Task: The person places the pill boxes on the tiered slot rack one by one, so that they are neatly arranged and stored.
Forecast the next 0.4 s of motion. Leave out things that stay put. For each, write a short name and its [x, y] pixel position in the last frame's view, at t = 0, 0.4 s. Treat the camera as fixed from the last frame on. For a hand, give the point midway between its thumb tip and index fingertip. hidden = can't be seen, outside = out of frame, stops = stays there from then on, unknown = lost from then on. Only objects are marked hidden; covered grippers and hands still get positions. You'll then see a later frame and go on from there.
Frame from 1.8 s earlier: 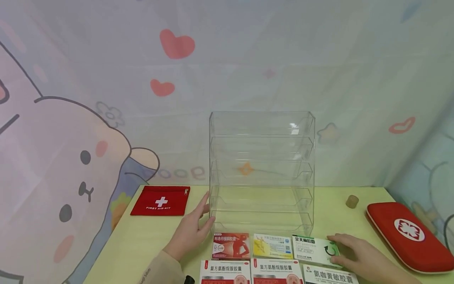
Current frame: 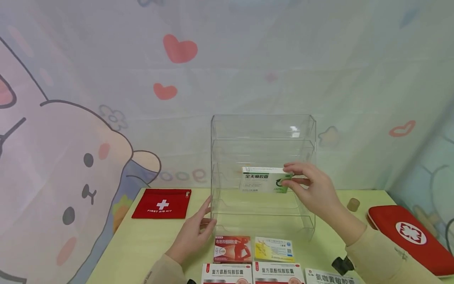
white and green pill box with circular logo: [266, 180] [257, 145]
right hand: [279, 177] [270, 145]

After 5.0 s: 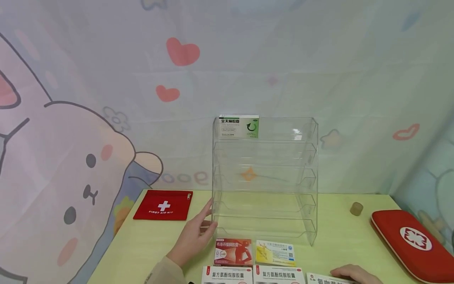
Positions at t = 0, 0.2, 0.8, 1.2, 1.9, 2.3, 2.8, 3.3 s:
white pill box with green picture strip: [332, 279] [332, 279] [333, 281] [335, 277] [337, 268] [326, 232] [307, 176] [293, 129]
right hand: [326, 271] [326, 272] [329, 272] [332, 270] [336, 255] [326, 223] [310, 173] [299, 129]

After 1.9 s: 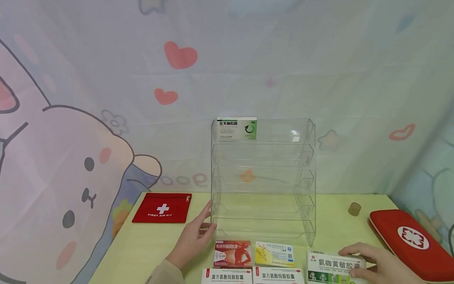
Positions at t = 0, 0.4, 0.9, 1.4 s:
white pill box with green picture strip: [336, 268] [324, 233] [305, 177] [290, 130]
right hand: [335, 255] [325, 223] [308, 174] [297, 130]

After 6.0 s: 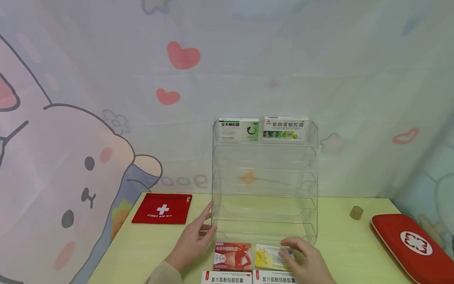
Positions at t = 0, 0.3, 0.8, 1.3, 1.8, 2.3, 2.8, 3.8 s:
yellow and white pill box: [275, 256] [273, 257] [273, 258] [273, 257] [274, 250] [278, 230] [278, 198] [251, 149]
right hand: [274, 241] [273, 249] [274, 252] [277, 245] [280, 241] [286, 225] [286, 198] [259, 149]

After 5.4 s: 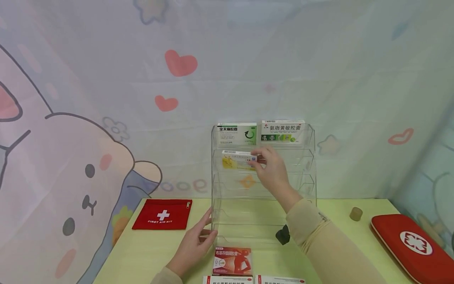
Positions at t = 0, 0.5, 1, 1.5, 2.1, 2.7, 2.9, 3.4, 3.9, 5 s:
white pill box with red stripe: [280, 280] [280, 280] [280, 280] [280, 280] [280, 280] [280, 280] [280, 280] [280, 280] [280, 279] [288, 238]
right hand: [247, 158] [250, 159] [260, 173] [267, 198] [272, 236] [276, 260] [282, 265] [283, 269] [285, 270] [293, 234]

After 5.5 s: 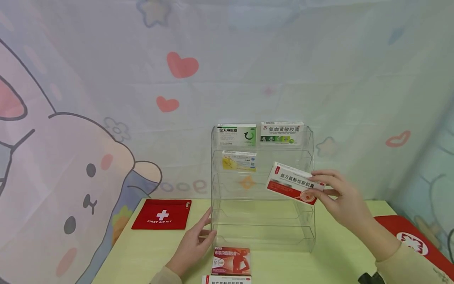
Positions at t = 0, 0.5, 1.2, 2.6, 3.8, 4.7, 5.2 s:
white pill box with red stripe: [295, 184] [291, 149] [284, 148] [281, 159] stops
right hand: [302, 186] [298, 150] [288, 146] [287, 155] [257, 201] [236, 239] [236, 249]

